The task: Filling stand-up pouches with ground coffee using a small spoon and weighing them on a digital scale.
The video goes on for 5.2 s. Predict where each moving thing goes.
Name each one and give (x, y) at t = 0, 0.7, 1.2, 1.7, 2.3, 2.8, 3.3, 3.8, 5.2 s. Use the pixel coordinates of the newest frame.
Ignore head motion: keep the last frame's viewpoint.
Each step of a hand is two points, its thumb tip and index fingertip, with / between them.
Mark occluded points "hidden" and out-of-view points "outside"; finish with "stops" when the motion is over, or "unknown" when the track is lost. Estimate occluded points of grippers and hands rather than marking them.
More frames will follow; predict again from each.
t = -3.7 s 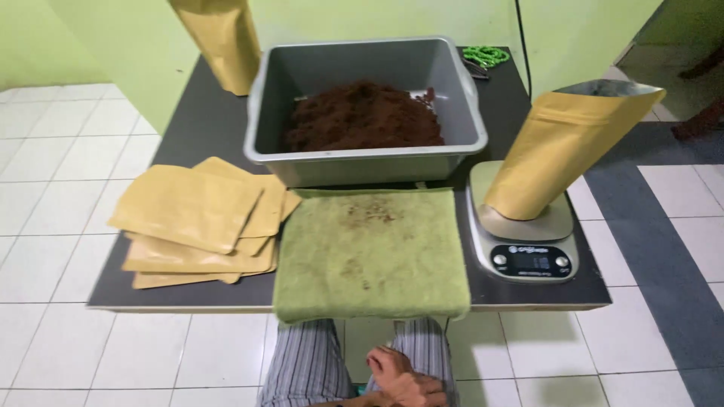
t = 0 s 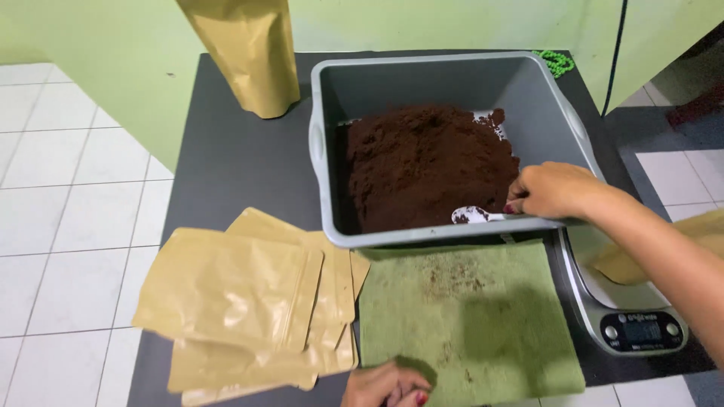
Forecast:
small white plastic spoon: (480, 215) hidden hidden (480, 121) (507, 143) (441, 156) (485, 158) (465, 169) (539, 147)
left hand: (428, 392)/(423, 389) (427, 401)/(429, 394) outside/(431, 405) (426, 404)/(426, 399) stops
right hand: (514, 210)/(516, 209) (534, 220)/(517, 212) (557, 206)/(543, 221) (530, 135)/(524, 125) (543, 141)/(553, 143) (493, 151)/(482, 151) (531, 155)/(523, 155) (497, 177)/(475, 165) (584, 157)/(571, 149)

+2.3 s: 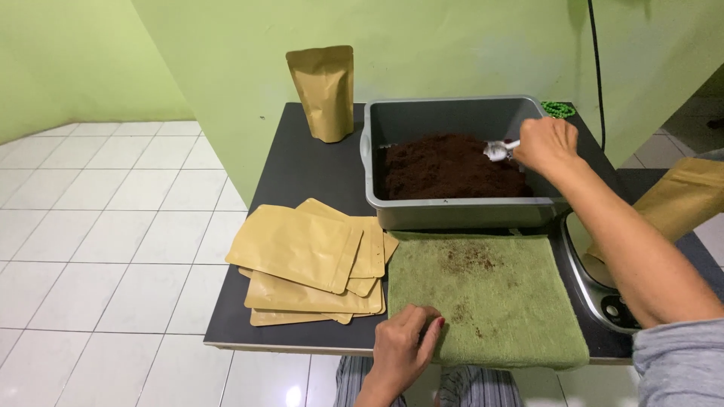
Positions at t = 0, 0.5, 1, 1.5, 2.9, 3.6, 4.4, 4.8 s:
small white plastic spoon: (502, 148) (451, 157) (485, 159) (472, 170) (511, 129) outside outside outside
left hand: (437, 321)/(434, 317) (437, 321)/(434, 319) (437, 323)/(434, 321) (438, 322)/(435, 321) (436, 322)/(433, 319) (604, 223)/(645, 187) (693, 163)/(700, 161) (712, 170)/(711, 171)
right hand: (529, 144)/(538, 146) (489, 150)/(482, 152) (520, 153)/(516, 156) (497, 174)/(480, 167) (541, 133)/(532, 129) outside outside outside

